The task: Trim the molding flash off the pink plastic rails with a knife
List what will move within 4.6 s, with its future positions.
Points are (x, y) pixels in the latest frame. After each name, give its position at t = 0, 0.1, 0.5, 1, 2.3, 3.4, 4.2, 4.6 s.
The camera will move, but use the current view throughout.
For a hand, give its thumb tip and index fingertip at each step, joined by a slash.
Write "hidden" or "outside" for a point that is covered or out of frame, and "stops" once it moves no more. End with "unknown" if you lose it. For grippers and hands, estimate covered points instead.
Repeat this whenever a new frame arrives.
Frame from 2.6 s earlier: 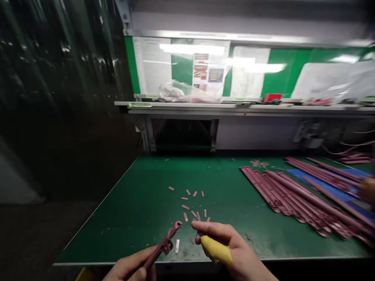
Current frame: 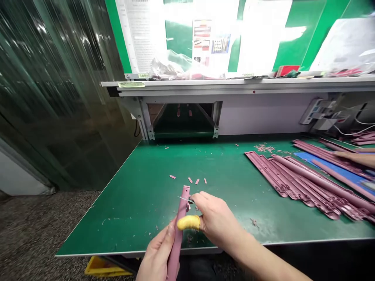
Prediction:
pink plastic rail: hidden hidden (169, 263) (156, 247) (175, 241) (154, 239) (177, 242) (175, 243)
red-handled trimming knife: (191, 201) (190, 201) (180, 250) (184, 272) (200, 202) outside (195, 208) (191, 230)
right hand: (182, 214)/(194, 210) (183, 213)/(197, 213) (174, 258)/(188, 262) (183, 276)/(178, 250) (194, 212)/(194, 208) outside (185, 214)/(187, 228) (185, 217)/(189, 232)

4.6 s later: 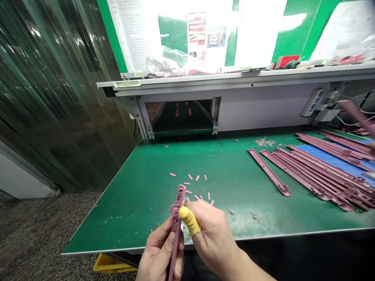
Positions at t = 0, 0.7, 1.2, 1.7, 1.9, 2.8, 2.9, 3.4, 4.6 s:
pink plastic rail: (175, 238) (135, 222) (125, 232) (125, 218) (146, 224) (130, 225) (115, 255) (150, 267) (161, 238)
red-handled trimming knife: (190, 224) (185, 262) (183, 257) (200, 254) (208, 252) (197, 248) (198, 244) (196, 228) (208, 200)
left hand: (173, 230)/(177, 215) (118, 199)/(128, 184) (134, 257)/(137, 237) (105, 195)/(106, 176) (158, 226)/(148, 206) (151, 251)/(175, 234) (153, 260)/(172, 234) (171, 266)/(182, 229) (162, 242)/(164, 223)
right hand: (183, 213)/(188, 227) (183, 267)/(174, 253) (178, 262)/(172, 261) outside/(169, 266) (181, 260)/(189, 266) (189, 251)/(202, 254) (193, 245)/(202, 252) (190, 230)/(199, 236) (206, 208)/(195, 217)

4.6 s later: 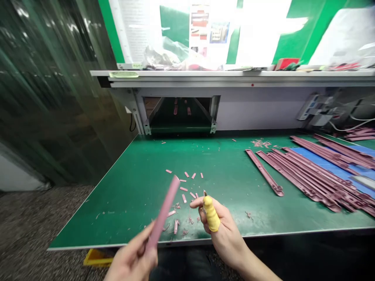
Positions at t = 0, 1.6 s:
pink plastic rail: (156, 233) (152, 215)
red-handled trimming knife: (206, 196) outside
left hand: (156, 236)/(159, 217) (160, 191)/(160, 181)
right hand: (202, 204)/(191, 213) outside/(158, 280)

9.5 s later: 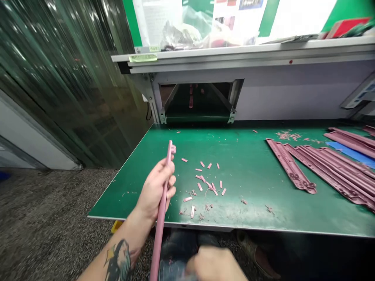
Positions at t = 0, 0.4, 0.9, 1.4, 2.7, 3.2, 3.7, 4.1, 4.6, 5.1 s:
pink plastic rail: (162, 211) (186, 225) (174, 231) (175, 225) (147, 201) (122, 198) (154, 198) (150, 200) (145, 185) (132, 240)
red-handled trimming knife: (190, 277) (201, 179) (175, 270) (200, 182) (187, 249) (190, 227) (219, 236) (213, 213) (202, 225) (208, 223)
left hand: (173, 162)/(175, 158) (194, 202)/(192, 193) (184, 176)/(183, 167) (185, 186)/(185, 174) (131, 181)/(131, 162) (85, 192)/(124, 167) (154, 184)/(111, 160) (166, 218)/(186, 208) (167, 222)/(190, 214) (170, 236)/(183, 214)
right hand: outside/(189, 270) (191, 193)/(202, 186) outside/(186, 276) (189, 209)/(197, 185) (191, 256)/(183, 247) (198, 232)/(192, 233) (187, 251)/(195, 245) (215, 221)/(205, 227) (191, 234)/(208, 227) (208, 232)/(211, 229)

